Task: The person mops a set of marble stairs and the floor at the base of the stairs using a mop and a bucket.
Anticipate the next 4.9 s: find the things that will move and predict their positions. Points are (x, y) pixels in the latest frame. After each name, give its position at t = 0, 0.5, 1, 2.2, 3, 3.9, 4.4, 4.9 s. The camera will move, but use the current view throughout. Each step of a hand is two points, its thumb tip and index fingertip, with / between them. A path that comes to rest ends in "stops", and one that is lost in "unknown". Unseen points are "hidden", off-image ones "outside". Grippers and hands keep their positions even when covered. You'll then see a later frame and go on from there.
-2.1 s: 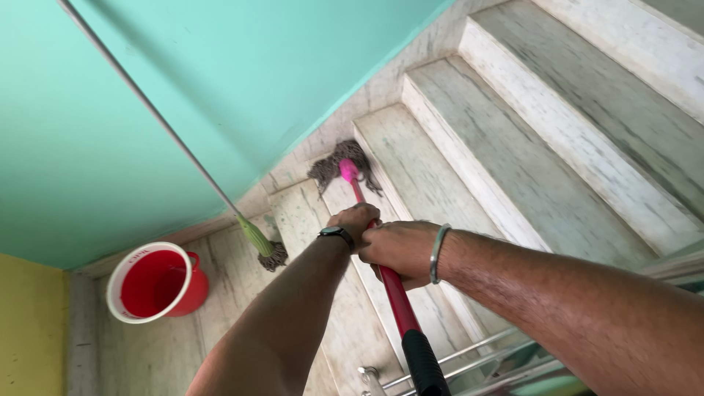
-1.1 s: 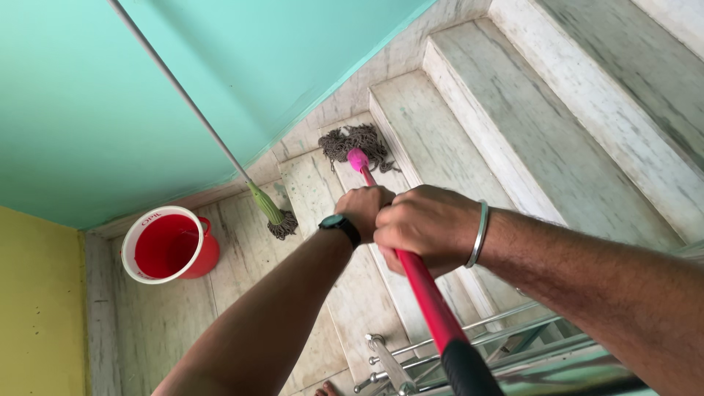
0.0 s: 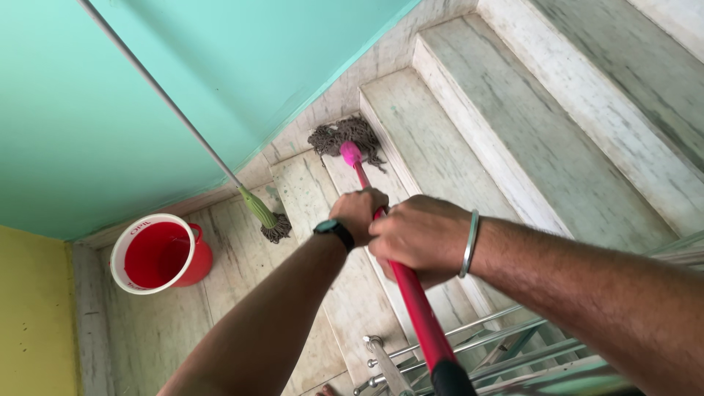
red-handled string mop with pink collar: (362, 177) (362, 174) (365, 176) (353, 180) (342, 182) (336, 182) (335, 179) (347, 176)
left hand: (379, 220)/(379, 219) (377, 215)/(377, 211) (381, 219)/(378, 213) (384, 215)/(379, 206) (385, 211)/(378, 207) (381, 206)/(371, 203) (385, 209)/(371, 200) (380, 212)/(376, 204)
right hand: (402, 271)/(406, 264) (404, 256)/(407, 251) (403, 255)/(409, 250) (396, 250)/(400, 252) (394, 233)/(396, 240) (385, 226)/(389, 233) (391, 224)/(397, 239) (392, 236)/(392, 235)

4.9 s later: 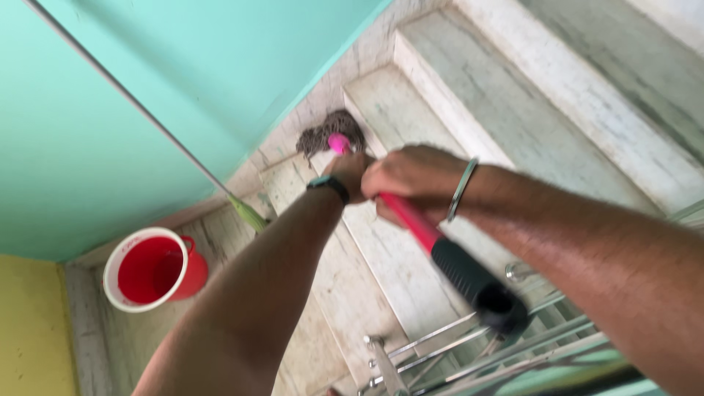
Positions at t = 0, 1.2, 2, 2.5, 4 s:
red-handled string mop with pink collar: (344, 148) (366, 151) (360, 167) (350, 158) (339, 153)
left hand: (378, 189)/(373, 180) (396, 160)/(392, 155) (383, 185)/(389, 162) (434, 254)/(436, 181) (398, 220)/(406, 210)
right hand: (390, 205)/(390, 204) (406, 186)/(414, 188) (386, 196)/(380, 197) (403, 186)/(404, 173) (357, 222)/(362, 230)

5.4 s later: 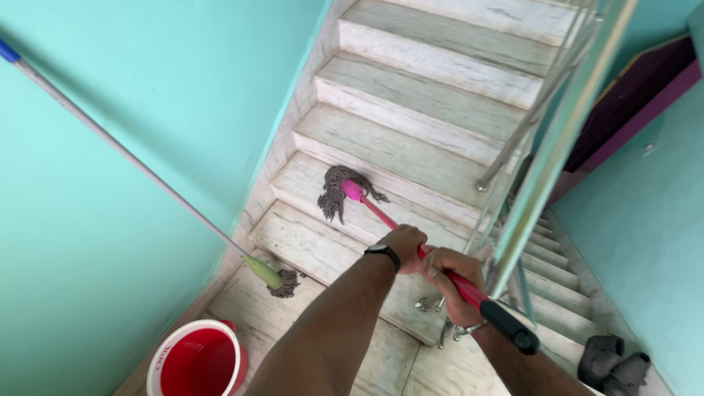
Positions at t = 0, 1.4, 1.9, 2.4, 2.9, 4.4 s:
red-handled string mop with pink collar: (380, 215) (323, 285) (303, 261) (290, 246) (300, 255) (301, 251)
left hand: (428, 259)/(418, 254) (373, 322)/(367, 315) (356, 300)/(353, 289) (342, 278)/(335, 281) (350, 291)/(340, 281) (339, 276)/(338, 273)
right hand: (432, 271)/(439, 280) (377, 370)/(394, 365) (362, 317)/(362, 318) (340, 298)/(336, 296) (345, 287)/(343, 292) (341, 290)/(347, 295)

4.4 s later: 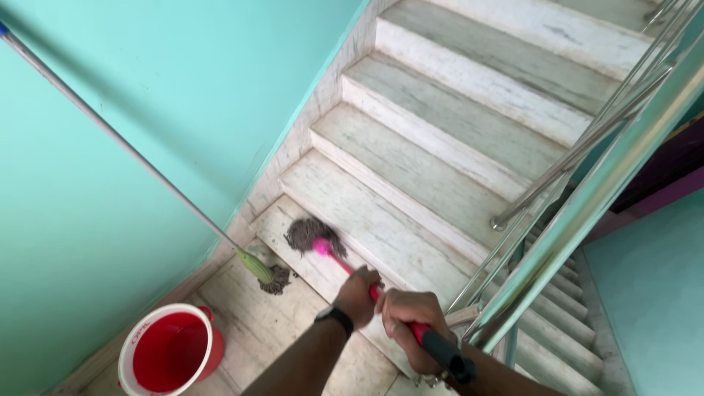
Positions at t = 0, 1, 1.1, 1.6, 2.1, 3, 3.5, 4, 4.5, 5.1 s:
red-handled string mop with pink collar: (342, 264) (337, 289) (338, 283) (316, 231) (323, 247) (307, 237) (302, 223) (306, 250) (306, 246) (334, 238)
left hand: (377, 293)/(377, 290) (394, 326)/(384, 323) (393, 317)/(386, 312) (357, 272)/(351, 267) (369, 293)/(361, 286) (359, 265)/(357, 257) (348, 240)/(345, 234) (358, 280)/(350, 275) (363, 280)/(356, 277) (390, 258)/(383, 254)
right hand: (388, 325)/(395, 333) (376, 362)/(398, 364) (379, 345)/(395, 348) (348, 277)/(350, 279) (349, 319)/(374, 314) (329, 286)/(339, 284) (326, 243)/(336, 252) (342, 293)/(338, 286) (354, 289)/(351, 283) (391, 270)/(395, 274)

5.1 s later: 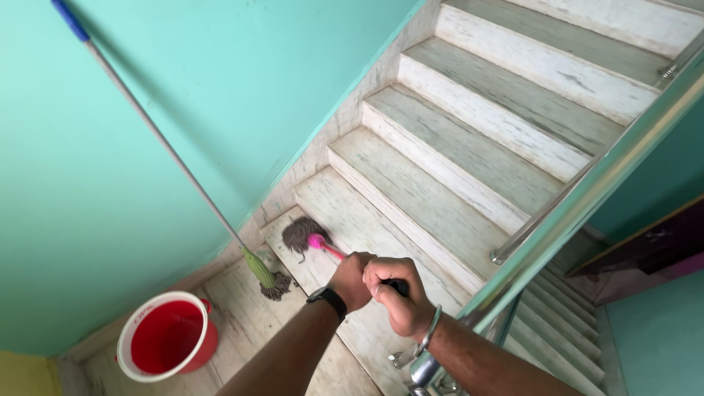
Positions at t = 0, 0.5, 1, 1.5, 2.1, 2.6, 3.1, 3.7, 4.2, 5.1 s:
red-handled string mop with pink collar: (334, 252) (350, 296) (379, 336) (339, 295) (356, 305) (337, 297) (375, 326) (349, 305) (368, 335) (359, 321)
left hand: (383, 279)/(378, 274) (410, 319)/(405, 313) (438, 367)/(430, 357) (381, 320)/(377, 314) (399, 342)/(389, 330) (379, 343)/(374, 326) (430, 349)/(415, 340) (389, 352)/(385, 336) (418, 365)/(408, 357) (409, 358)/(402, 346)
right hand: (380, 290)/(383, 294) (421, 346)/(424, 354) outside (376, 351)/(385, 352) (399, 372)/(405, 375) (386, 365)/(388, 368) (441, 378)/(439, 390) (403, 379)/(409, 382) outside (417, 386)/(421, 389)

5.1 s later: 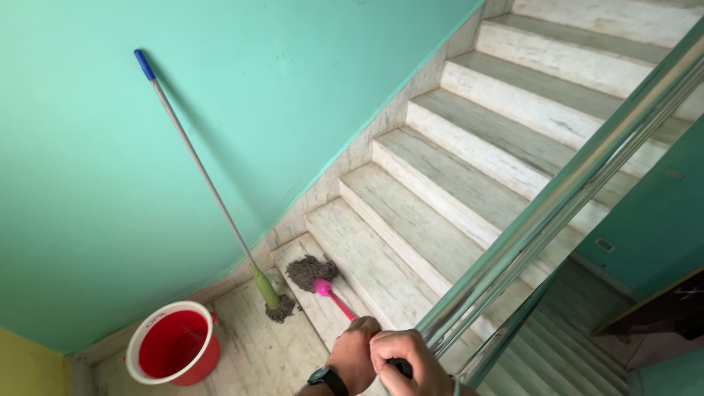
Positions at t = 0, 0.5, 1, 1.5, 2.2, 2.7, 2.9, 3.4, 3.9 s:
red-handled string mop with pink collar: (342, 306) (322, 292) (333, 318) (320, 307) (317, 298) (328, 303) (315, 282) (315, 307) (315, 302)
left hand: (383, 347)/(378, 337) (354, 334)/(349, 321) (378, 356)/(372, 348) (355, 357)/(355, 340) (355, 340)/(354, 325) (367, 353)/(364, 340) (348, 328)/(345, 308) (347, 357)/(348, 344) (351, 351)/(350, 337)
right hand: (382, 355)/(384, 353) (345, 345)/(352, 353) (384, 378)/(387, 387) (356, 380)/(365, 385) (359, 356)/(363, 368) (369, 369)/(372, 382) (338, 334)/(341, 342) (340, 383)/(345, 383) (349, 374)/(358, 384)

